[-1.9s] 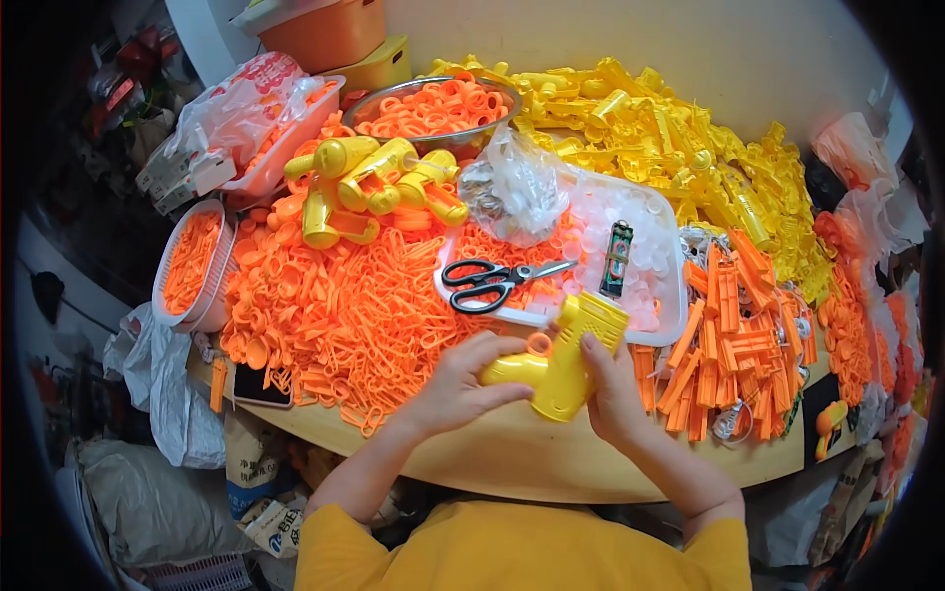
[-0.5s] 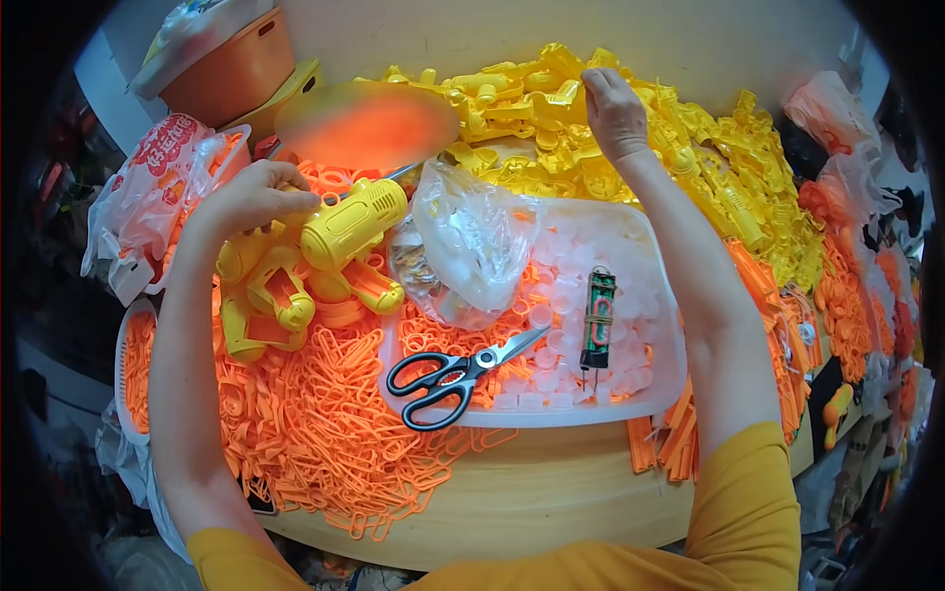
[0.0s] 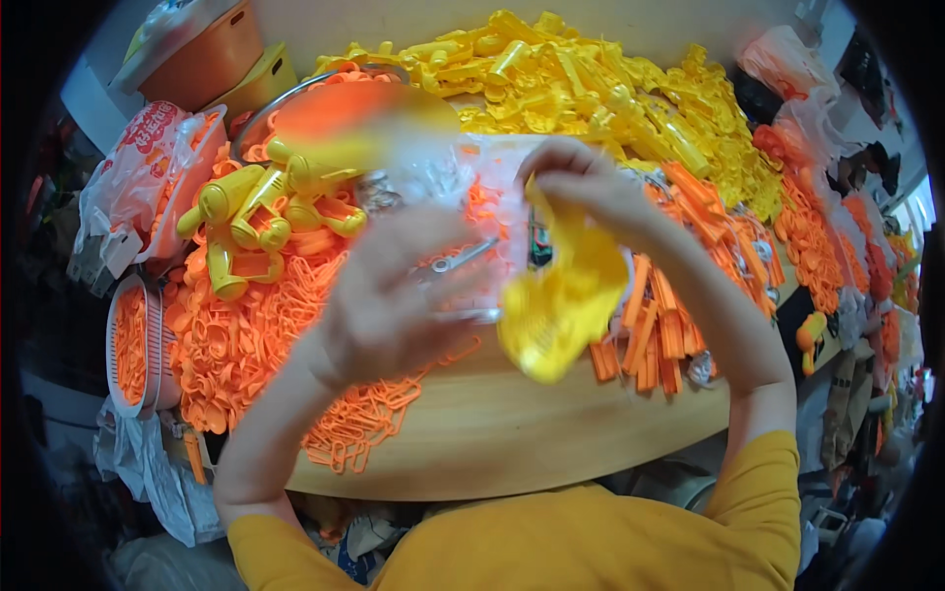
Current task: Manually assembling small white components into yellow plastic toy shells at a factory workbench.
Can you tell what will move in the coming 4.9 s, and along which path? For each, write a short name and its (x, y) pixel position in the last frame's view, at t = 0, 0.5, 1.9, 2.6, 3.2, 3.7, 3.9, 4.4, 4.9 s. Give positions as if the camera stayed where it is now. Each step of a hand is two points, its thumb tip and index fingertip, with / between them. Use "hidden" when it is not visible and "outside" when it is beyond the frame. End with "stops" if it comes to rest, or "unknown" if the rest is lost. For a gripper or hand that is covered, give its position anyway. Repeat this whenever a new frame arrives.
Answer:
yellow toy shell half: (564, 295) (521, 432) (526, 471) stops
orange battery holder: hidden hidden (620, 287) (520, 440) (489, 429) (523, 469) (521, 476) (514, 444) (489, 391)
white motor unit with tube: hidden hidden hidden (566, 399) (566, 414) (570, 427) (570, 430) (569, 448) (569, 383)
left hand: (472, 318)/(481, 272) (529, 468)/(534, 438) (611, 287)/(588, 276) (560, 449)/(556, 430) (514, 437)/(504, 426) (534, 457)/(536, 468) (529, 455)/(535, 471) (524, 437)/(538, 414) (517, 385)/(516, 375)
right hand: (535, 188)/(520, 183) (503, 366)/(492, 353) (607, 323)/(627, 281) (524, 431)/(544, 376) (558, 407)/(553, 391) (583, 388)/(557, 396) (586, 389)/(558, 397) (576, 407)/(554, 423) (543, 350)/(521, 329)

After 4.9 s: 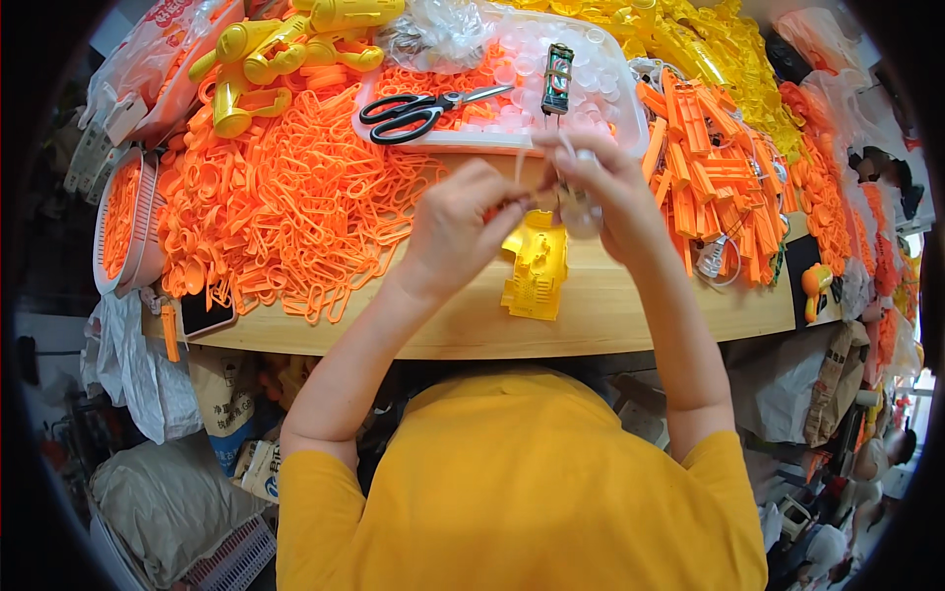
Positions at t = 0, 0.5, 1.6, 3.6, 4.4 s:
yellow toy shell half: (534, 263) (534, 263) (534, 263) (565, 225) (561, 220)
orange battery holder: (492, 216) (449, 300) (450, 312) (472, 309) (461, 308)
white motor unit with tube: (582, 204) (568, 240) (558, 252) (484, 197) (497, 171)
left hand: (523, 212)/(522, 200) (522, 249)/(518, 241) (517, 259)/(514, 250) (509, 218)/(490, 195) (519, 199)/(498, 166)
right hand: (557, 156)/(534, 142) (550, 215)/(543, 202) (559, 244)/(554, 225) (531, 293)/(590, 230) (538, 262)/(561, 189)

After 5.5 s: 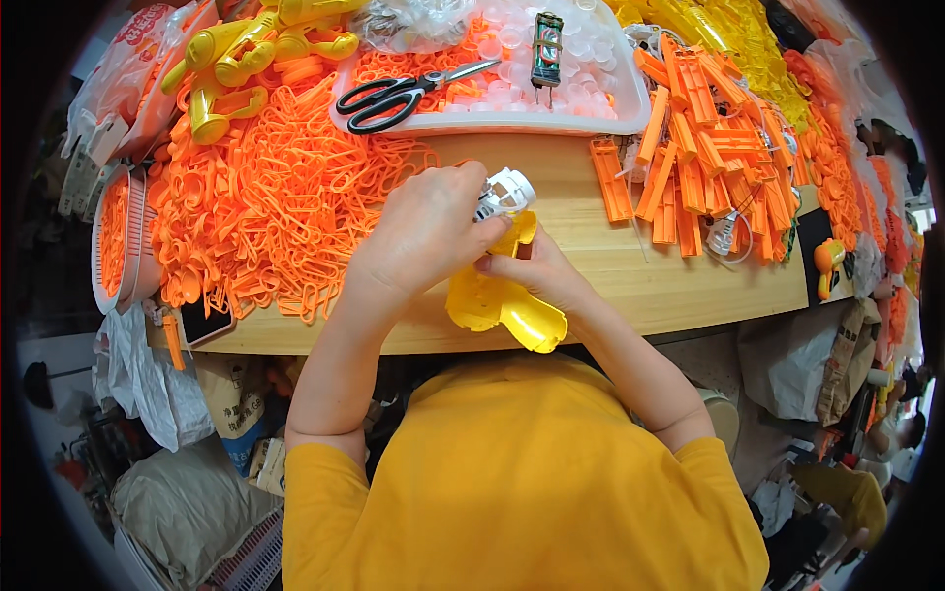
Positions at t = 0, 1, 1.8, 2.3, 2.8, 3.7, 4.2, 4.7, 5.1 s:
yellow toy shell half: (499, 293) (550, 243) (539, 246) (536, 257) (508, 228) (501, 220) (482, 248) (481, 245) (481, 239)
white motor unit with tube: (503, 195) (527, 221) (522, 225) (556, 219) (523, 218) stops
left hand: (497, 216)/(478, 188) (528, 245)/(520, 197) (521, 252)/(513, 200) (542, 233)/(546, 181) (507, 228)/(499, 216) (495, 227)/(490, 223) (502, 206)/(498, 203) (499, 208)/(495, 198) (494, 197)/(498, 186)
right hand: (477, 266)/(481, 211) (515, 259)/(550, 180) (501, 273)/(548, 192) (549, 225)/(574, 199) (531, 237)/(534, 219) (519, 234)/(534, 221) stops

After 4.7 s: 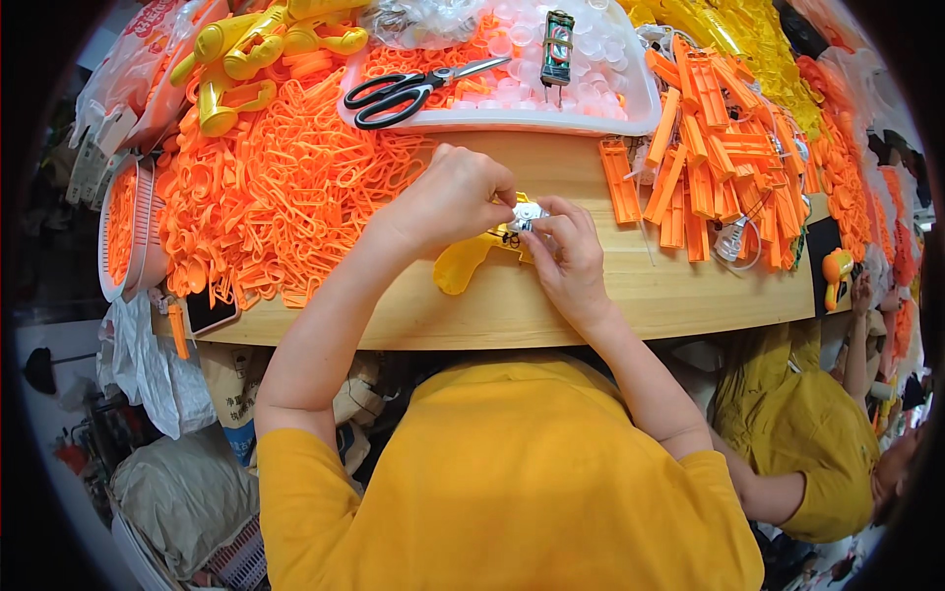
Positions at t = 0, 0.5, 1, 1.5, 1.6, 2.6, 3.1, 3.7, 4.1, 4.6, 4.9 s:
yellow toy shell half: (487, 242) (487, 237) (510, 200) (485, 221) (486, 222) (506, 215) (507, 226) (505, 231) (491, 215) (505, 215) (507, 215)
orange battery holder: (421, 264) (421, 264) (421, 264) (421, 264) (421, 264) hidden hidden (444, 271) (440, 265) (479, 214) (483, 214)
left hand: (506, 206)/(502, 196) (501, 195)/(504, 184) (512, 234)/(498, 231) (526, 283)/(531, 264) (536, 298)/(540, 280) (502, 217)/(498, 218) (499, 216)/(495, 211) (497, 216)/(495, 208) (477, 241)/(462, 196) (483, 225)/(477, 183) (487, 227)/(477, 189)

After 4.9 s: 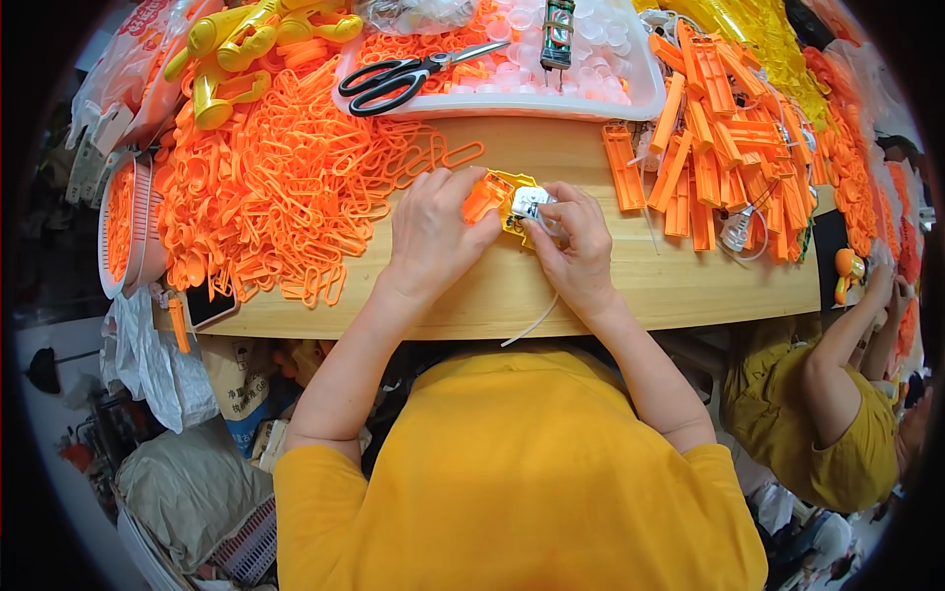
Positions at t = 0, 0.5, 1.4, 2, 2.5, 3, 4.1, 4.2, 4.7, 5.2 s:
yellow toy shell half: (506, 202) (504, 199) (473, 188) stops
small orange ring trigger: hidden hidden hidden hidden hidden hidden (490, 209) (503, 207) (479, 207) (495, 233)
left hand: (486, 214)/(476, 175) (485, 217)/(481, 183) (429, 226)/(426, 217) (454, 91)/(454, 85) (462, 69)/(465, 67) (461, 88)/(461, 96) (482, 198)/(489, 191) (487, 199)/(496, 189) (479, 212)/(477, 206) (490, 251)/(493, 237)

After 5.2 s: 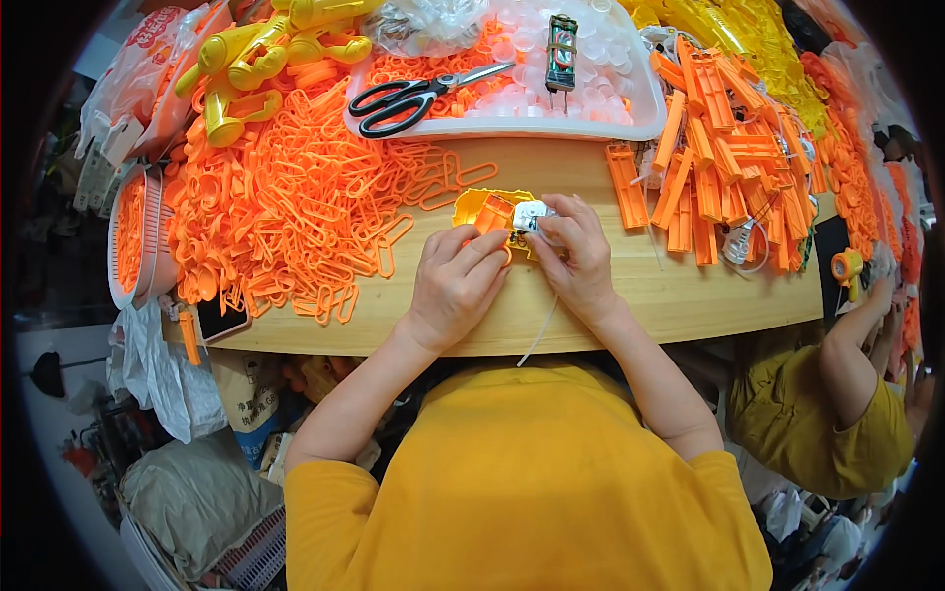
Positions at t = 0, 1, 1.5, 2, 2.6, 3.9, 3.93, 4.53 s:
yellow toy shell half: (492, 211) (492, 211) (494, 219) (500, 212) (499, 230) stops
orange battery holder: (489, 220) (489, 220) (489, 220) (494, 239) (504, 255) stops
white motor unit with tube: (530, 217) (525, 218) (528, 215) (545, 195) (529, 209) (528, 199) stops
green battery tester with prongs: (561, 53) (561, 53) (561, 53) (553, 29) (430, 117) (571, 30) (570, 29) (567, 53)
left hand: (499, 270)/(503, 256) (499, 268)/(505, 251) (578, 88)/(541, 75) (576, 55)/(539, 52) (484, 120)/(442, 120) (593, 58)/(542, 34) (591, 57)/(542, 34) (403, 107)/(398, 89)
right hand: (533, 238)/(546, 223) (533, 233)/(545, 219) (541, 236)/(543, 212) (561, 223)/(549, 196) (530, 266)/(541, 258) (521, 269)/(539, 262) (520, 270)/(537, 263) (500, 236)/(523, 228)

